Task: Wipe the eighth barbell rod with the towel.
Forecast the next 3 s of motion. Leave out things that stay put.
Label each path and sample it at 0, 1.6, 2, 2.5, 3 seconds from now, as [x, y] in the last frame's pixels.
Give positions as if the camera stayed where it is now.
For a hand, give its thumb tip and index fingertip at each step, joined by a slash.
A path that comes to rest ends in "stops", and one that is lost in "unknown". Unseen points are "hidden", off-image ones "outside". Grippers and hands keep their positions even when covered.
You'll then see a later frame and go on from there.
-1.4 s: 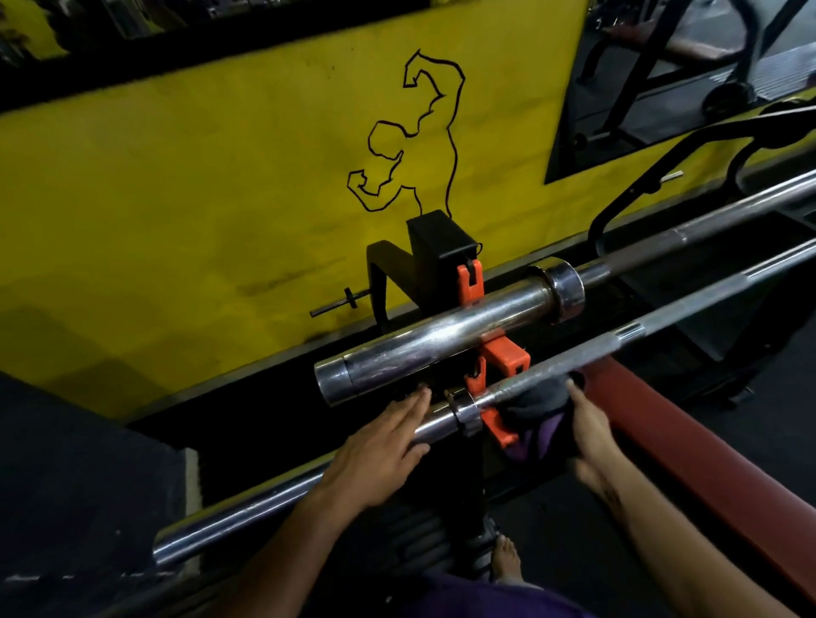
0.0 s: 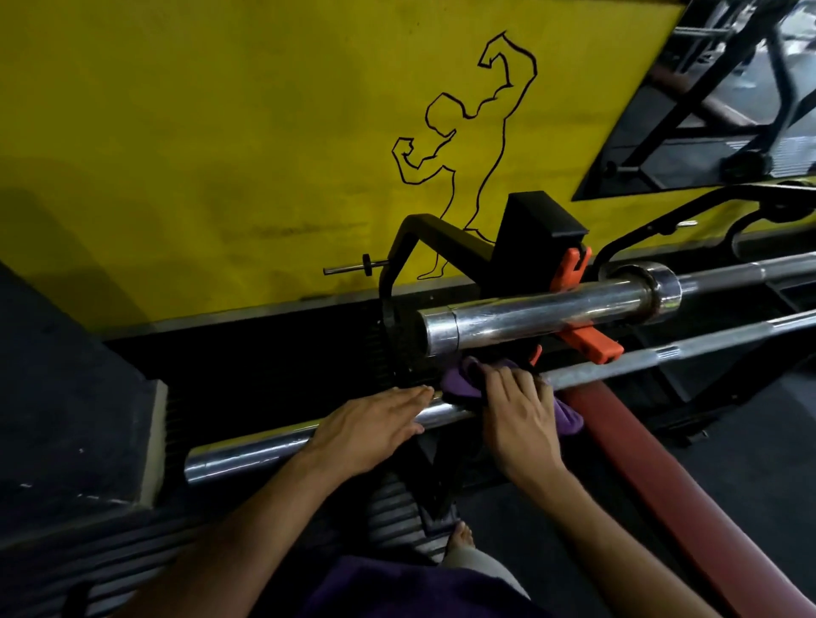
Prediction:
purple and black towel: [500, 389] [462, 457] [493, 456] [437, 395] [461, 392]
left hand: [420, 424]/[426, 387] [419, 424]/[427, 389] [393, 436]/[412, 387] [314, 450]/[343, 400] [305, 451]/[331, 403]
right hand: [492, 413]/[490, 375] [512, 425]/[490, 408] [547, 456]/[542, 441] [432, 395]/[457, 382] [446, 409]/[467, 385]

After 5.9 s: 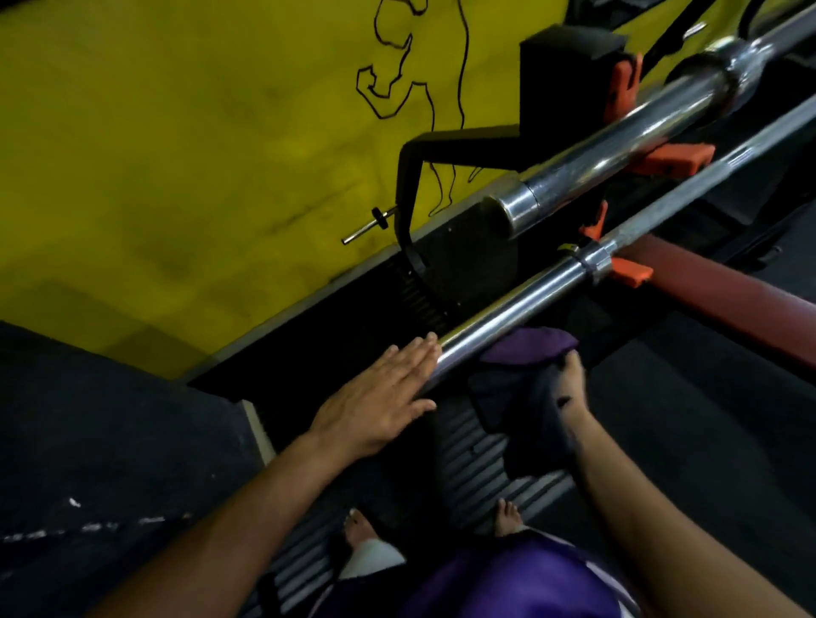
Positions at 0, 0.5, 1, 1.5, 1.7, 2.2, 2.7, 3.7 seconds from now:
purple and black towel: [525, 389] [505, 405] [455, 353] [460, 402] [448, 416] [419, 439] [411, 336] [438, 343]
left hand: [432, 397]/[436, 341] [340, 342]/[363, 320] [466, 286]/[504, 266] [486, 345]/[493, 339] [477, 365]/[487, 367] [488, 370]/[508, 395] [515, 317]/[550, 311] [523, 309]/[559, 294]
right hand: [558, 339]/[529, 338] [563, 355]/[536, 360] [475, 320]/[471, 301] [521, 437]/[539, 414] [461, 499]/[533, 494] [434, 460]/[452, 470] [388, 310]/[445, 349] [432, 316]/[478, 345]

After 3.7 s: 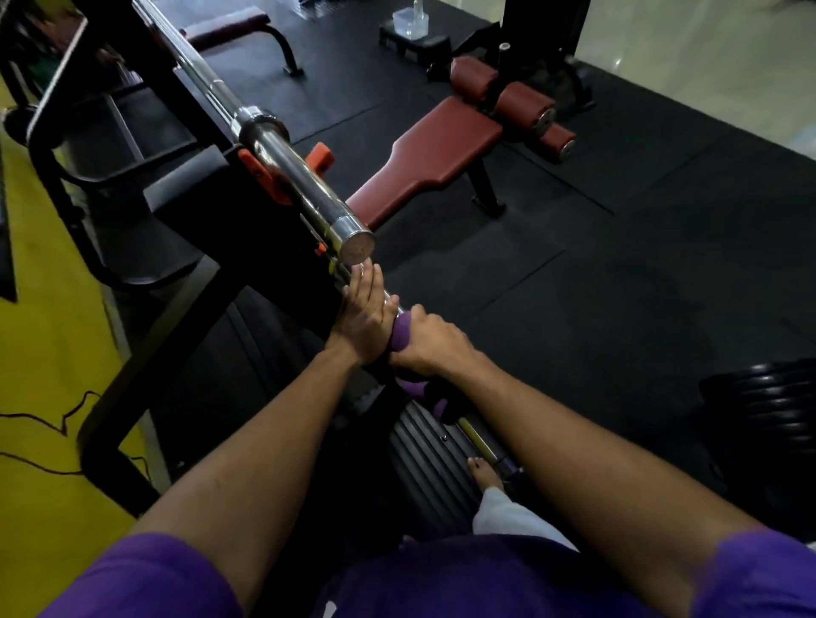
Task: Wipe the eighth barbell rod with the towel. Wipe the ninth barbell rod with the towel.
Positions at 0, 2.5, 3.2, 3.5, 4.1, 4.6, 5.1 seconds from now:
purple and black towel: [414, 363] [438, 368] [442, 366] [516, 465] [592, 382] [717, 284] [710, 192]
left hand: [388, 293]/[367, 278] [381, 281]/[377, 269] [372, 290]/[369, 297] [372, 288]/[367, 286] [556, 319]/[550, 310] [725, 254]/[717, 256] [712, 170]/[713, 173]
right hand: [390, 364]/[417, 330] [412, 334]/[400, 339] [410, 348]/[408, 365] [496, 429]/[479, 411] [567, 344]/[568, 345] [727, 282]/[727, 277] [727, 188]/[743, 173]

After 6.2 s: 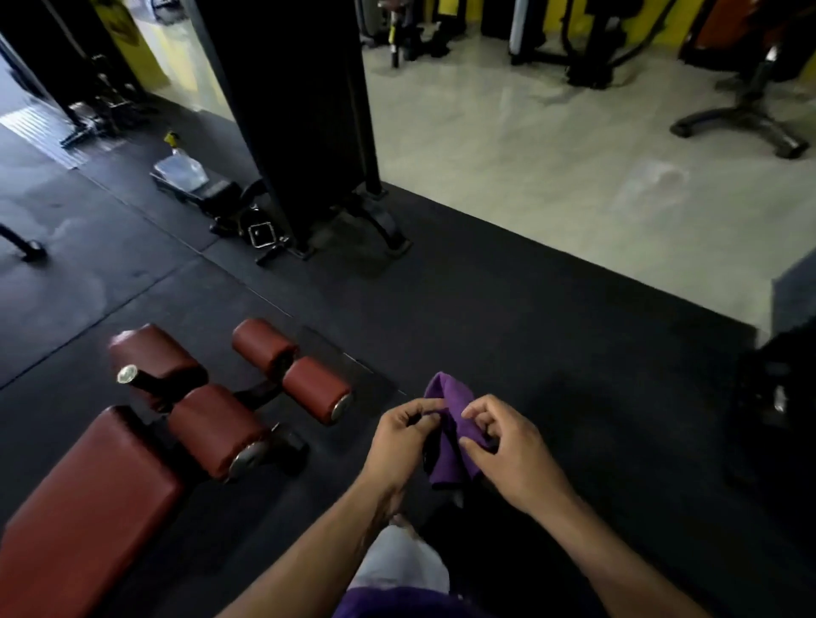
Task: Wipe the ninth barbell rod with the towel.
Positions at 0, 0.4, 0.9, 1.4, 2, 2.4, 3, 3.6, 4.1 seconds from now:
purple and black towel: [451, 433] [383, 268] [330, 177] [249, 150] [166, 141] [115, 126] outside outside outside
left hand: [437, 413]/[453, 407] [383, 266]/[386, 253] [319, 186]/[312, 184] [231, 175]/[220, 172] [141, 170]/[136, 171] [72, 164]/[70, 165] outside outside outside
right hand: [452, 435]/[457, 413] [399, 257]/[393, 230] [323, 167]/[323, 162] [239, 144]/[240, 140] [162, 136]/[163, 134] [110, 121]/[112, 119] outside outside outside

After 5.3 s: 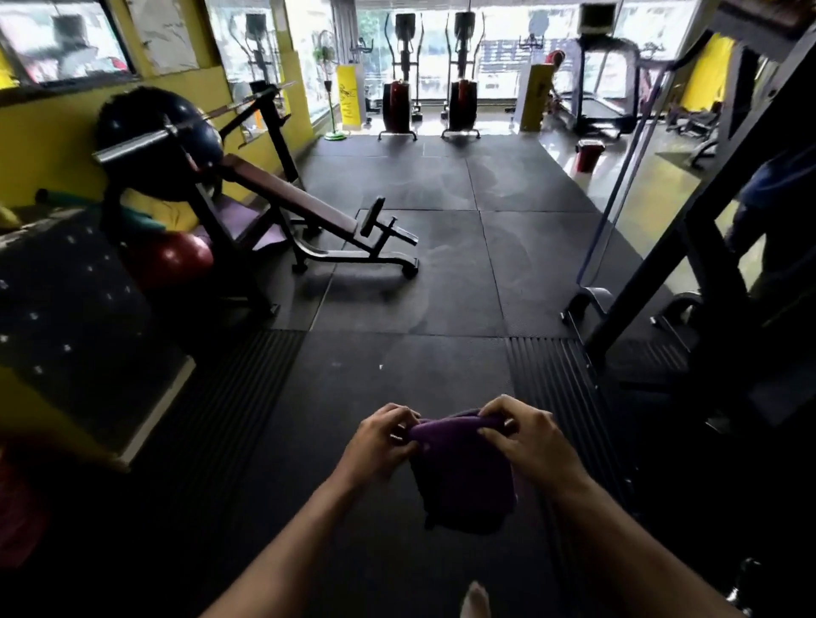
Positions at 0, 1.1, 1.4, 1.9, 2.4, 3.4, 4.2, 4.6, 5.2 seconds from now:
purple and black towel: [463, 468] [443, 191] [465, 164] [470, 140] [459, 125] [424, 106] [372, 100] [352, 110] [315, 85]
left hand: [420, 448]/[416, 437] [449, 174]/[451, 177] [462, 158]/[465, 156] [470, 130]/[465, 130] [459, 119]/[460, 112] [416, 108]/[412, 109] [361, 93]/[360, 95] [348, 106]/[347, 111] [306, 85]/[306, 82]
right hand: [479, 435]/[480, 423] [450, 185]/[458, 175] [474, 163]/[474, 159] [468, 125]/[469, 120] [467, 113]/[470, 115] [425, 97]/[427, 98] [373, 97]/[370, 98] [352, 103]/[352, 110] [317, 83]/[313, 78]

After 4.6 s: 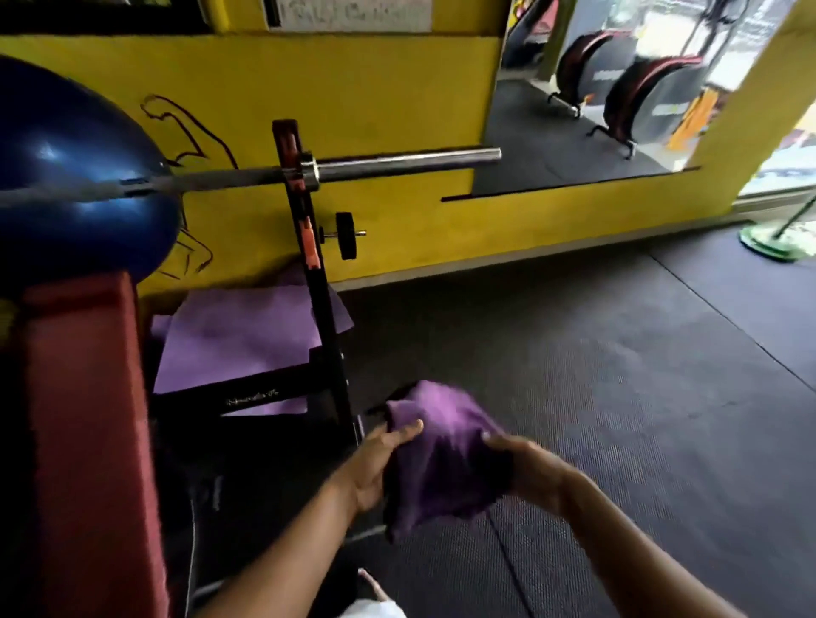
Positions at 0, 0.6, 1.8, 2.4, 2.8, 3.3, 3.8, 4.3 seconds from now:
purple and black towel: [440, 456] [413, 239] [488, 156] [479, 149] [490, 150] [473, 152] [466, 141] [427, 157]
left hand: [429, 433]/[433, 428] [373, 222]/[381, 212] [407, 158]/[426, 138] [381, 160]/[412, 133] [385, 151]/[411, 137] [386, 157]/[411, 137] [388, 152]/[402, 124] [317, 162]/[328, 141]
right hand: [476, 435]/[464, 444] [450, 231]/[445, 207] [506, 129]/[503, 137] [452, 126]/[463, 142] [474, 168]/[479, 147] [454, 171]/[456, 148] [436, 121]/[447, 131] [409, 142]/[420, 134]

